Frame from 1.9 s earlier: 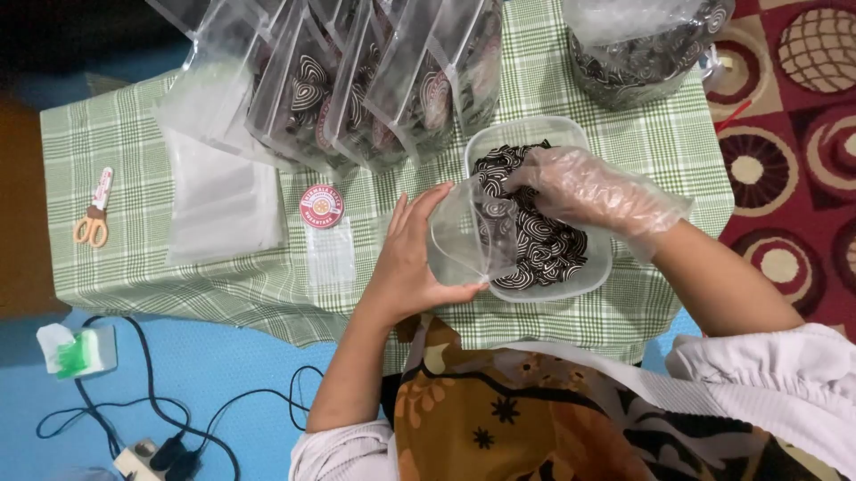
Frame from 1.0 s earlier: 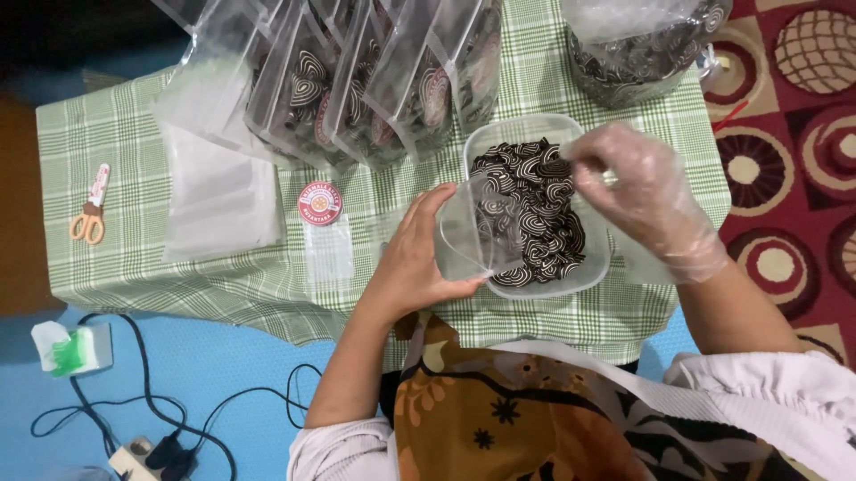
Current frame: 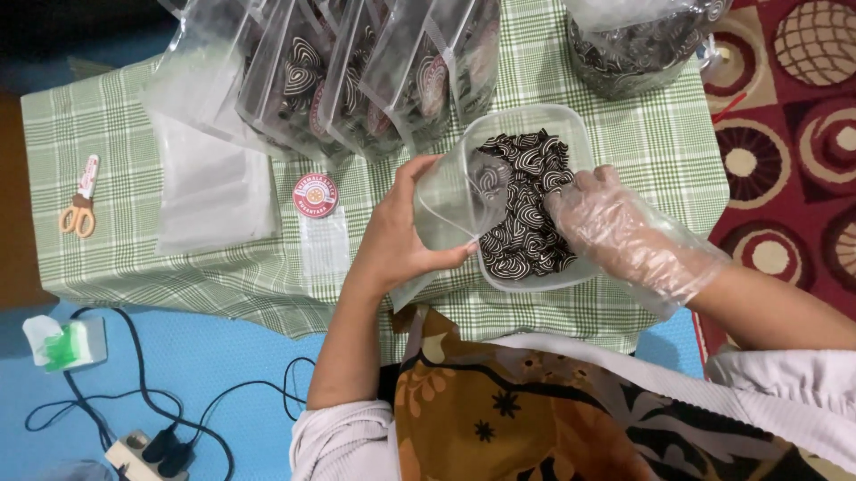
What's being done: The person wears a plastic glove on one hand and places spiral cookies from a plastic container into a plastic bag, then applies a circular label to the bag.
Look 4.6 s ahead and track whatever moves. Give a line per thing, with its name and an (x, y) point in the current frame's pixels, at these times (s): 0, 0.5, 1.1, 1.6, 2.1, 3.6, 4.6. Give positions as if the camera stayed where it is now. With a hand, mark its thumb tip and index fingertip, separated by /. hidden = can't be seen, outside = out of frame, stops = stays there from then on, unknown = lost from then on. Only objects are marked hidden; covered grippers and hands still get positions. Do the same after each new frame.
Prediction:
clear plastic zip bag: (452, 208) (458, 211) (468, 236) (459, 235) (441, 231) (455, 229) (452, 233)
dark spiral cookie: hidden (564, 221) (501, 244) hidden hidden hidden hidden
left hand: (473, 254)/(434, 161) (470, 266)/(440, 160) (489, 285)/(474, 203) (480, 281)/(448, 191) (459, 272)/(408, 177) (464, 276)/(432, 180) (460, 285)/(432, 192)
right hand: (566, 254)/(571, 213) (598, 212)/(586, 197) (543, 265)/(516, 251) (556, 171)/(532, 172) (531, 179)/(473, 175) (571, 239)/(544, 220) (549, 165)/(528, 158)

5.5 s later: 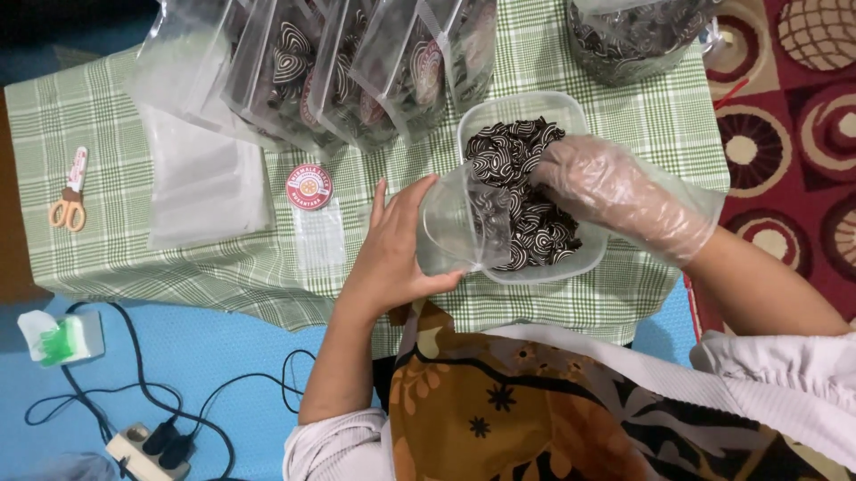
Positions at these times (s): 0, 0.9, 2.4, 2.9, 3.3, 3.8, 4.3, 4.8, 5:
clear plastic zip bag: (457, 223) (461, 224) (458, 225) (453, 225) (463, 221) (445, 204) (444, 207) (448, 211) (452, 213)
left hand: (464, 274)/(436, 176) (463, 278)/(441, 179) (467, 278)/(448, 178) (466, 274)/(447, 180) (482, 279)/(454, 166) (456, 259)/(422, 158) (454, 265)/(419, 163) (458, 266)/(428, 168) (460, 267)/(432, 168)
right hand: (546, 182)/(535, 174) (554, 175)/(539, 158) (521, 232)/(504, 225) (529, 218)/(514, 209) (527, 223)/(525, 217) (513, 202)/(490, 187) (551, 226)/(525, 217) (488, 210)/(488, 199) (501, 184)/(509, 183)

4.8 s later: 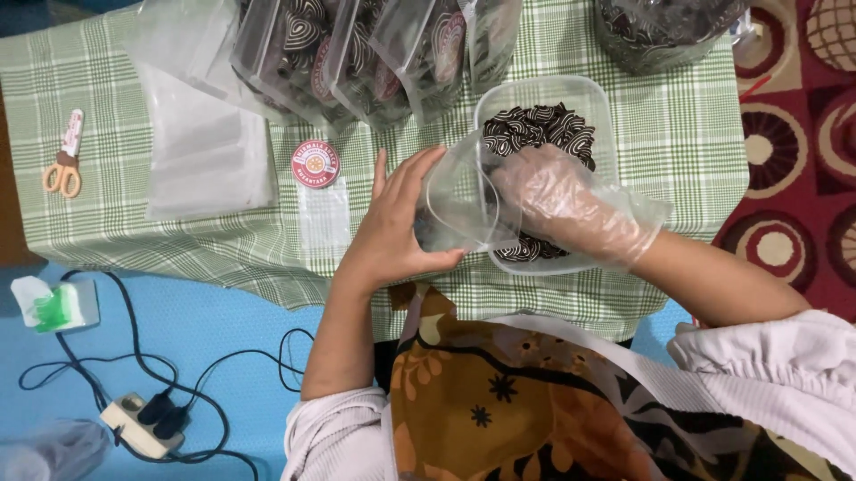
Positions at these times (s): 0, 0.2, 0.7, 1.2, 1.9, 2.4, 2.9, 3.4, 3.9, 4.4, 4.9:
clear plastic zip bag: (461, 196) (465, 199) (476, 199) (375, 197) (424, 217) (449, 213) (472, 205) stops
dark spiral cookie: hidden (516, 164) (527, 188) hidden hidden hidden hidden hidden hidden hidden hidden
dark spiral cookie: hidden hidden hidden hidden hidden hidden hidden hidden (551, 196) (547, 185) (527, 192)
left hand: (467, 255)/(444, 151) (469, 255)/(448, 151) (480, 256)/(467, 151) (410, 242)/(341, 148) (454, 270)/(395, 165) (458, 262)/(425, 163) (477, 258)/(456, 157) (474, 259)/(458, 160) (473, 259)/(462, 160) (476, 259)/(469, 154) (480, 256)/(475, 154)
right hand: (502, 198)/(502, 187) (517, 172)/(525, 171) (547, 175)/(542, 166) (558, 155)/(555, 147) (531, 218)/(505, 211) (539, 189)/(535, 178) (535, 208)/(511, 199) (556, 221)/(527, 183) (553, 201)/(539, 190) (561, 178)/(548, 153) (544, 183)/(513, 184)

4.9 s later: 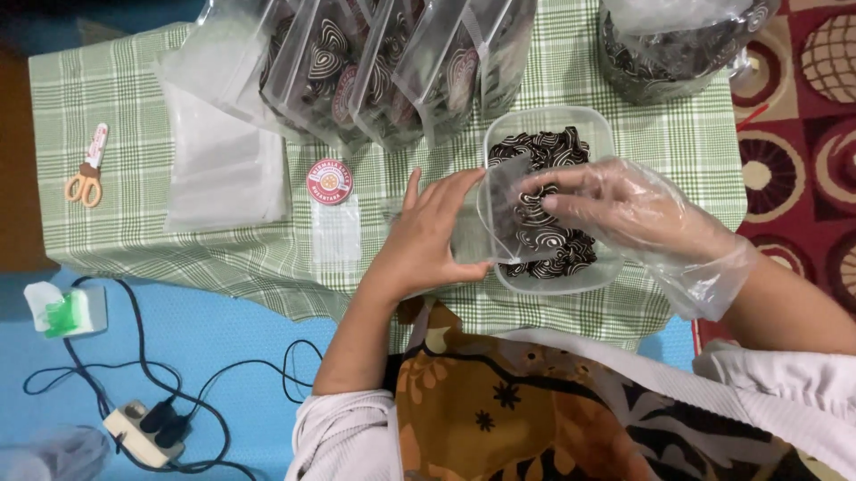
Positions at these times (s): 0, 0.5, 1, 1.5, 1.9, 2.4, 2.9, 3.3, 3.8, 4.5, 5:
clear plastic zip bag: (486, 220) (487, 219) (403, 208) (455, 217) (491, 219) (471, 228) (482, 229) (498, 234) (506, 233) (480, 210) (515, 245)
left hand: (488, 268)/(484, 170) (489, 268)/(484, 169) (450, 262)/(382, 166) (466, 266)/(429, 168) (490, 271)/(478, 172) (436, 236)/(397, 185) (400, 237)/(395, 211) (409, 230)/(406, 230) (405, 238)/(406, 236) (396, 230)/(421, 208) (423, 218)/(437, 217)
right hand: (551, 199)/(521, 199) (540, 208)/(509, 187) (541, 228)/(518, 229) (548, 212)/(546, 212) (586, 190)/(590, 185) (514, 254)/(491, 197) (536, 267)/(510, 216) (557, 256)/(525, 223) (534, 272)/(499, 207) (546, 204)/(516, 176) (517, 250)/(468, 242)

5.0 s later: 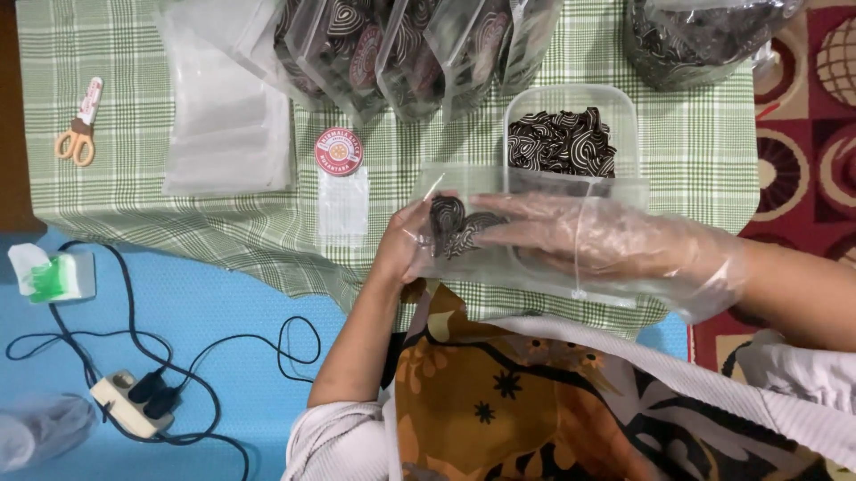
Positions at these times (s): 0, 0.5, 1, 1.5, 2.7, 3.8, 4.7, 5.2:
clear plastic zip bag: (524, 234) (529, 239) (528, 240) (525, 242) (501, 224) (461, 204) (475, 201) (481, 201)
dark spiral cookie: hidden hidden hidden hidden hidden hidden (620, 174) (601, 178)
left hand: (427, 202)/(441, 202) (429, 209)/(445, 202) (417, 191)/(438, 177) (421, 208)/(414, 222) (397, 198)/(397, 209) (364, 192)/(363, 211) (374, 199)/(372, 213) (379, 198)/(377, 213)
right hand: (530, 238)/(480, 227) (521, 224)/(454, 232) (561, 218)/(488, 202) (512, 250)/(464, 214) (565, 199)/(484, 206) (512, 213)/(509, 196) (630, 179)/(627, 161) (599, 194)/(587, 171)

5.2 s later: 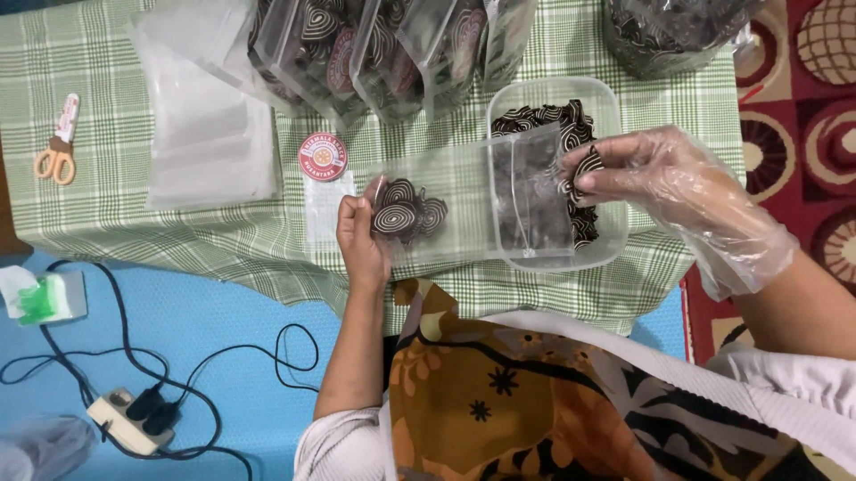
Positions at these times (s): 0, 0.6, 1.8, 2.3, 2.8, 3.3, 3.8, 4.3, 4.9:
clear plastic zip bag: (468, 199) (470, 199) (447, 196) (447, 195) (450, 198) (461, 196) stops
dark spiral cookie: (583, 171) (431, 232) hidden hidden hidden hidden hidden hidden hidden
small bunch of spiral cookies: hidden hidden hidden hidden hidden (602, 170) (609, 152) (580, 166) (531, 202)
right hand: (582, 187)/(570, 165) (587, 196)/(553, 164) (526, 194)/(502, 184) (534, 223)/(482, 190) (505, 213)/(491, 205) (596, 198)/(584, 174) (605, 176)/(606, 151) (593, 180)/(577, 168) (614, 191)/(562, 163)

